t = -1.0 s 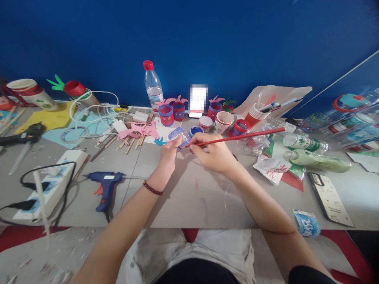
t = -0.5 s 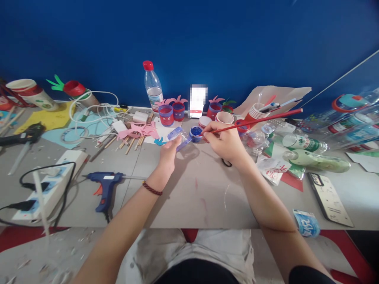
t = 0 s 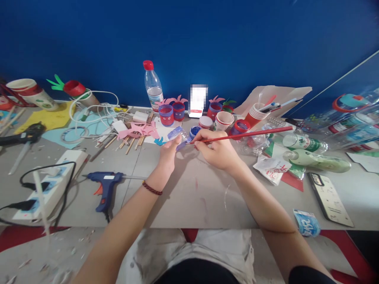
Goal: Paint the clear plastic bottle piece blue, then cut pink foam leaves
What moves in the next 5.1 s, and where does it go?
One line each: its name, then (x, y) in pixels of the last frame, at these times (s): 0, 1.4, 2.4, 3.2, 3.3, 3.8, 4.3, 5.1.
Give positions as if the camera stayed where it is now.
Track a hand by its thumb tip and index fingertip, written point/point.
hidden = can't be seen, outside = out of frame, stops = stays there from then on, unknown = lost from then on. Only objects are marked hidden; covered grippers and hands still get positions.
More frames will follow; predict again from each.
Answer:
long red paintbrush: (239, 136) (238, 124) (228, 145) (209, 147) (214, 146) (266, 118) (235, 123) (253, 113)
left hand: (180, 135)/(180, 138) (180, 134)/(179, 139) (179, 136)/(188, 135) (185, 138)/(190, 138) (185, 138)/(190, 138) (183, 137)/(184, 139) stops
right hand: (199, 143)/(195, 147) (199, 139)/(198, 141) (195, 133)/(199, 134) (186, 142)/(197, 137) (188, 138)/(197, 136) (221, 110)/(211, 120) (201, 135)/(204, 138) (207, 127)/(214, 133)

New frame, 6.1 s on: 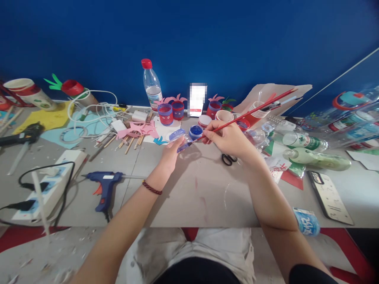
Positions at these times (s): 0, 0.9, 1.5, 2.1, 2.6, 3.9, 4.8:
long red paintbrush: (239, 118) (241, 125) (244, 119) (240, 125) (238, 127) (238, 127) (249, 121)
right hand: (202, 132)/(205, 139) (197, 139)/(199, 146) (206, 131)/(207, 138) (199, 136)/(201, 144) (203, 134)/(204, 141) (202, 135)/(204, 142) (206, 132)/(208, 139)

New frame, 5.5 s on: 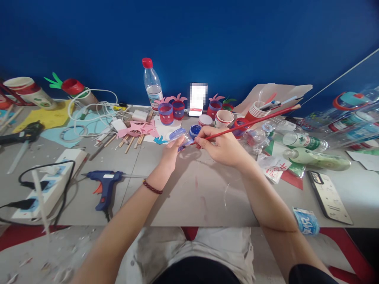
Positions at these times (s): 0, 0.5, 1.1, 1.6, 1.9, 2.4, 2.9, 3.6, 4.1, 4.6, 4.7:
clear plastic bottle piece with blue paint: (180, 139) (180, 139) (180, 139) (181, 139) (180, 139) (180, 136) (185, 141) (190, 138) (187, 139) (181, 137) (181, 137)
long red paintbrush: (242, 127) (247, 116) (240, 118) (253, 111) (240, 118) (272, 106) (221, 143) (214, 142) (244, 123) (248, 114) (243, 117)
left hand: (184, 135)/(183, 139) (184, 135)/(183, 139) (184, 135)/(183, 139) (184, 135)/(183, 138) (184, 135)/(183, 139) (179, 133)/(183, 135) (179, 138)/(189, 135) (188, 138)/(194, 137) (188, 138)/(190, 139) (185, 134)/(184, 138) (184, 134)/(184, 138)
right hand: (198, 139)/(199, 146) (206, 130)/(209, 138) (200, 133)/(203, 140) (207, 126)/(213, 133) (201, 132)/(204, 138) (215, 116)/(220, 125) (193, 137)/(194, 129) (190, 139)/(199, 127) (216, 109)/(203, 114) (206, 132)/(205, 134) (203, 135)/(202, 136)

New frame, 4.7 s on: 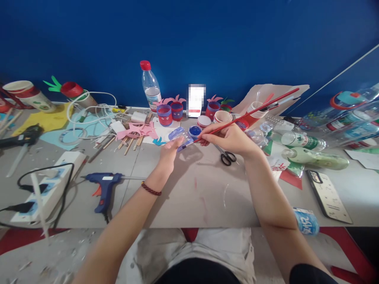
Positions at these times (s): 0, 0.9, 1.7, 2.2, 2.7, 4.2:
long red paintbrush: (240, 118) (245, 114) (236, 128) (243, 117) (239, 125) (248, 140)
right hand: (201, 136)/(200, 137) (207, 130)/(205, 134) (195, 145)/(190, 151) (203, 135)/(199, 140) (201, 137)/(198, 142) (207, 120)/(202, 119)

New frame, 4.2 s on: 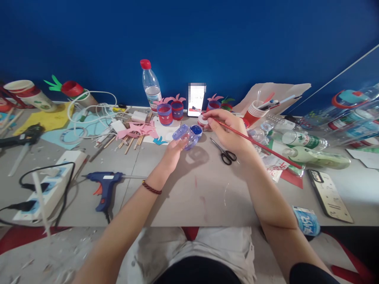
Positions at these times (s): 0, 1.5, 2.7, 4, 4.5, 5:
clear plastic bottle piece with blue paint: (185, 138) (194, 142) (186, 137) (190, 143) (183, 137) (176, 133)
long red paintbrush: (249, 139) (234, 139) (211, 140) (268, 114) (295, 109) (359, 93)
left hand: (185, 137)/(187, 135) (194, 145)/(187, 137) (194, 145)/(181, 129) (187, 142)/(192, 136) unknown
right hand: (208, 119)/(202, 119) (198, 140)/(202, 130) (196, 144)/(198, 127) (232, 101)/(218, 107) (246, 93)/(246, 96) (338, 70)/(329, 79)

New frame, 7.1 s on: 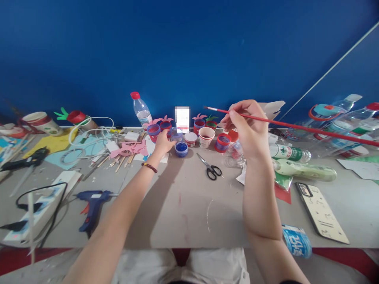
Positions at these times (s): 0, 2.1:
left hand: (176, 141)/(170, 131) (167, 158)/(168, 157)

